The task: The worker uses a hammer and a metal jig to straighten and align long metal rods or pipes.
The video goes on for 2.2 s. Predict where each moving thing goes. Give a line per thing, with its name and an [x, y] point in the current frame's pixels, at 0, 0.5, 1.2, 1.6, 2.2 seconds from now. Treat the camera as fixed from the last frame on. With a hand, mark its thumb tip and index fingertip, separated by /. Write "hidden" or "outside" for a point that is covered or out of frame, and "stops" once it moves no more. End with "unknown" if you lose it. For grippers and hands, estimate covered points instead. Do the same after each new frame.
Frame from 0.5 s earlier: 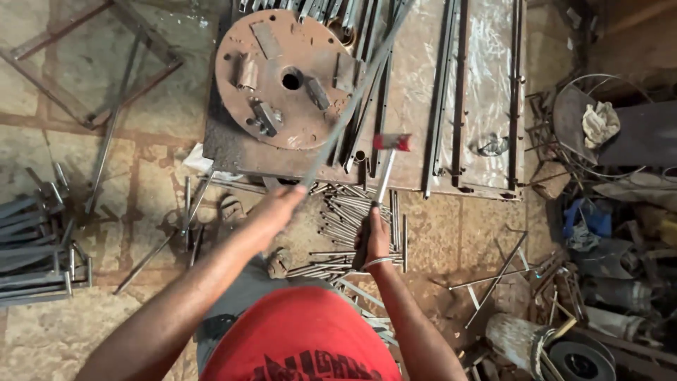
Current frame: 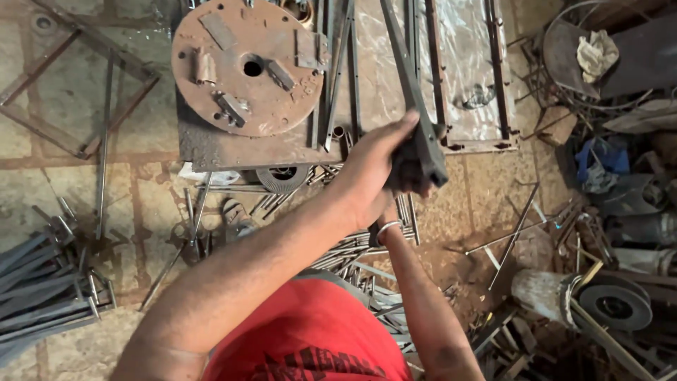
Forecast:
long gray square metal tube: [408, 83] [407, 93] [380, 100] [303, 104] [278, 71]
red-headed hammer: [380, 215] [376, 220] [379, 193] [381, 178] [352, 164]
left hand: [408, 116]/[435, 136] [409, 113]/[430, 141] [378, 140]/[396, 158] [271, 176]/[277, 185] [189, 169]/[181, 177]
right hand: [367, 189]/[360, 189] [374, 196]/[368, 199] [375, 197]/[373, 207] [373, 197]/[374, 209] [363, 200]/[362, 212]

